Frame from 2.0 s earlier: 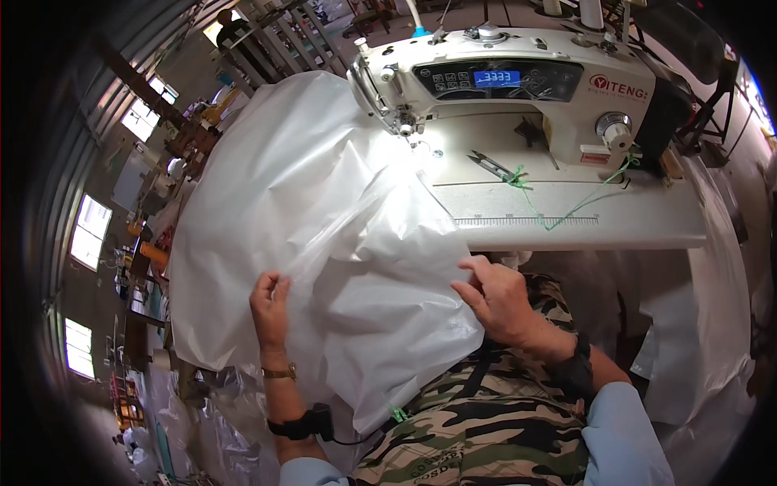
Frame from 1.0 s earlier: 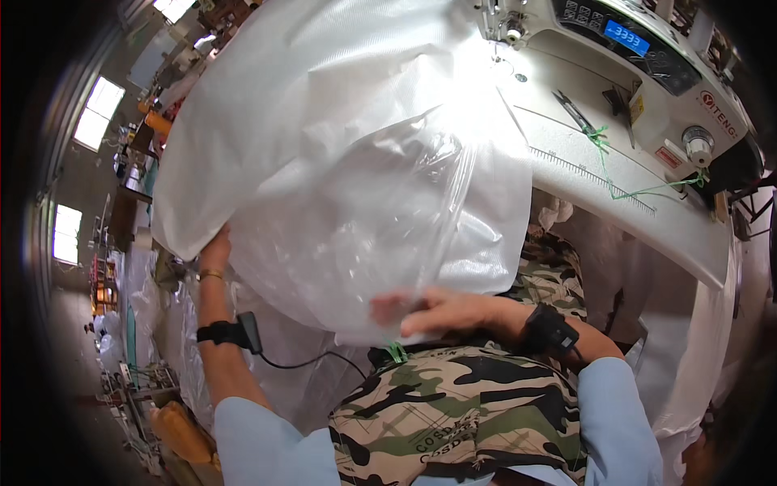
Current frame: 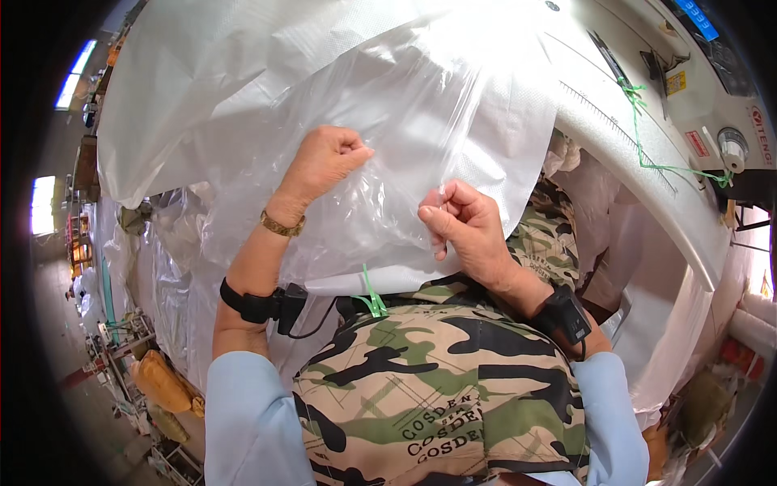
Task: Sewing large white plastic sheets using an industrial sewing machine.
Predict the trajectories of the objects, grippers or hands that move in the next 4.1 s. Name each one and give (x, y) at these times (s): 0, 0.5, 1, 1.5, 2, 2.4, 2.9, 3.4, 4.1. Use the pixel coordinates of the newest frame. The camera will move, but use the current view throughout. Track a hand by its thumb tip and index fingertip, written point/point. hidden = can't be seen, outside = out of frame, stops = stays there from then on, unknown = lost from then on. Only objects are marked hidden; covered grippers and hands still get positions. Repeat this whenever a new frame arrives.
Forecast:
large white plastic sheet: (291, 79) (291, 79) (305, 60) (309, 30) (295, 16) outside outside outside outside
clear plastic film: (376, 164) (379, 153) (364, 131) (363, 129) (348, 120) (308, 78) (343, 113) (358, 111) (413, 50)
left hand: (369, 153)/(355, 162) (412, 132)/(402, 132) (441, 162)/(439, 165) (466, 180)/(464, 185) (451, 167)/(440, 173) (408, 148)/(399, 146) (407, 177)/(405, 178) (414, 191)/(431, 156) (435, 125)/(450, 119)
right hand: (423, 209)/(423, 213) (399, 249)/(408, 242) (501, 196)/(532, 176) (457, 246)/(464, 245) (411, 277)/(417, 271) (370, 149)/(373, 142) (485, 112)/(481, 102) (498, 31)/(502, 24) (486, 35)/(505, 9)

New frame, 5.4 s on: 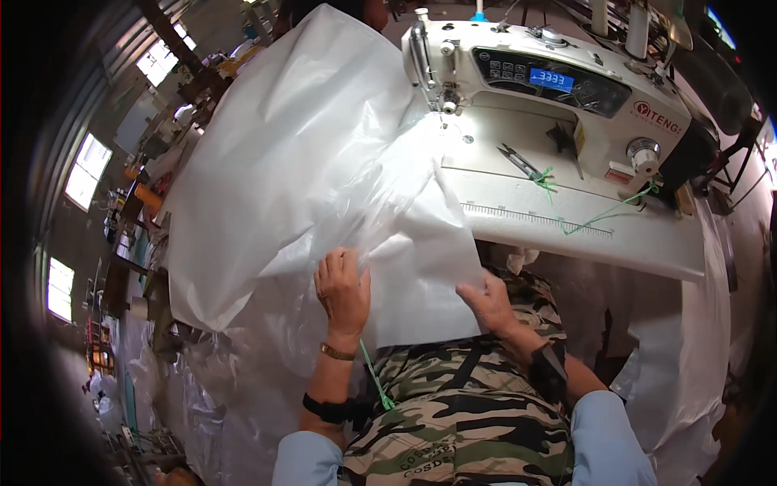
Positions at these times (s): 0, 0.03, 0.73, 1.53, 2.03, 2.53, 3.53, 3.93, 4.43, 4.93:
large white plastic sheet: (316, 188) (314, 188) (314, 206) stops
clear plastic film: (358, 225) (356, 225) (348, 254) (337, 261) (336, 296) (351, 290) (362, 288) (373, 286) (376, 283) (361, 295)
left hand: (366, 271)/(355, 253) (361, 271)/(351, 256) (344, 312)/(342, 304) (319, 332)/(312, 325) (263, 335)/(255, 328) (216, 339)/(213, 329) (385, 345)/(397, 332) (390, 322)/(395, 315) (392, 338)/(398, 323) (387, 349)/(391, 338)
right hand: (460, 287)/(463, 274) (460, 293)/(464, 284) (447, 267)/(443, 244) (408, 215)/(403, 222) (392, 293)/(387, 297) (408, 335)/(408, 345) (401, 399)/(394, 385) (403, 401)/(407, 383) (426, 348)/(414, 325) (402, 387)/(378, 369)

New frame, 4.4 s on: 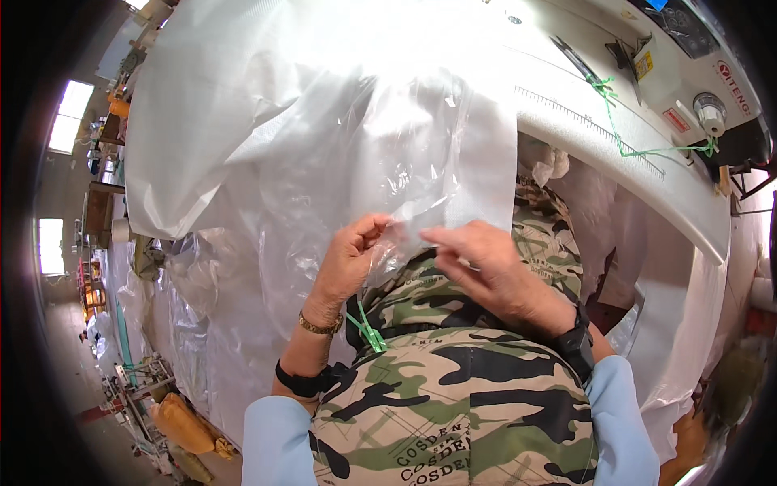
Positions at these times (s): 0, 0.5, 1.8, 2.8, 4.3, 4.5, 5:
clear plastic film: (376, 170) (357, 184) (355, 187) (355, 188) (375, 182) (370, 190) (365, 192)
left hand: (391, 242)/(400, 224) (385, 256)/(391, 242) (361, 250)/(375, 243) (384, 271)/(375, 250) (417, 254)/(416, 225) (442, 274)/(433, 241) (413, 254)/(419, 250)
right hand: (440, 261)/(428, 229) (401, 308)/(372, 284) (389, 313)/(392, 302) (419, 270)/(421, 273) (435, 278)/(436, 275) (429, 286)/(431, 290) (522, 206)/(536, 186)

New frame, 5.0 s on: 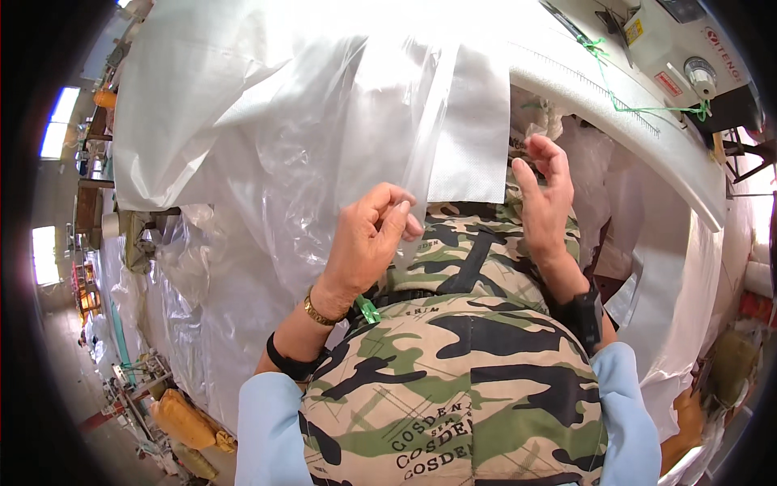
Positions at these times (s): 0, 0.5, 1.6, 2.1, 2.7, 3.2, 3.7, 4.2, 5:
large white plastic sheet: (285, 73) (291, 84) (292, 34) (289, 32) (279, 8) (274, 25) (268, 90) (273, 102) (286, 113)
clear plastic film: (358, 146) (352, 156) (355, 117) (361, 123) (372, 100) (369, 117) (350, 154) (341, 156) (343, 166)
left hand: (408, 208)/(415, 205) (426, 228)/(428, 221) (361, 176)/(351, 151) (294, 244)/(278, 223) (377, 257)/(418, 225) (405, 215)/(422, 211) (419, 209)/(429, 209) (420, 214)/(427, 204) (436, 296)/(462, 271)
right hand: (518, 161)/(531, 143) (449, 230)/(436, 224) (446, 230)/(424, 237) (406, 229)/(392, 233) (401, 226)/(385, 232) (408, 228)/(403, 234) (416, 240)/(425, 241) (431, 246)/(444, 243) (420, 198)/(404, 208)

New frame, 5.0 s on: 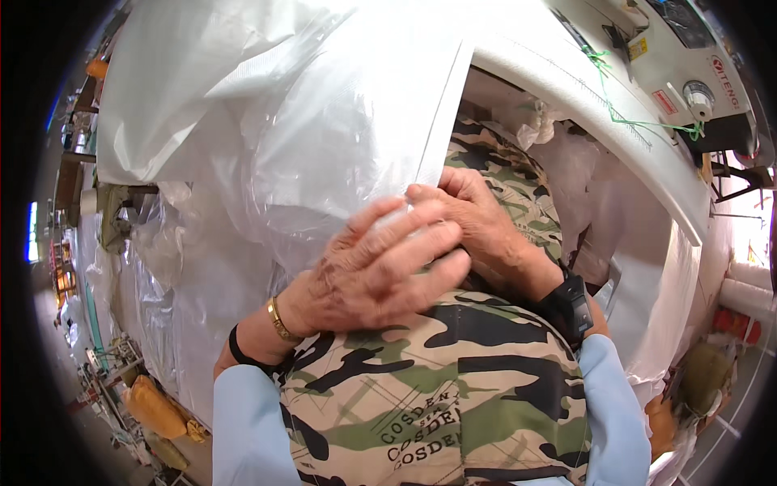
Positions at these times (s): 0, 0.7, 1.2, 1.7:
large white plastic sheet: (285, 85) (315, 16) outside outside
clear plastic film: (340, 146) (368, 105) (375, 81) (377, 37)
left hand: (427, 288)/(458, 264) (397, 226)/(406, 227) (388, 199)/(392, 203) (417, 102)/(414, 108)
right hand: (416, 187)/(396, 196) (470, 65)/(488, 71) (464, 20)/outside (460, 30)/outside

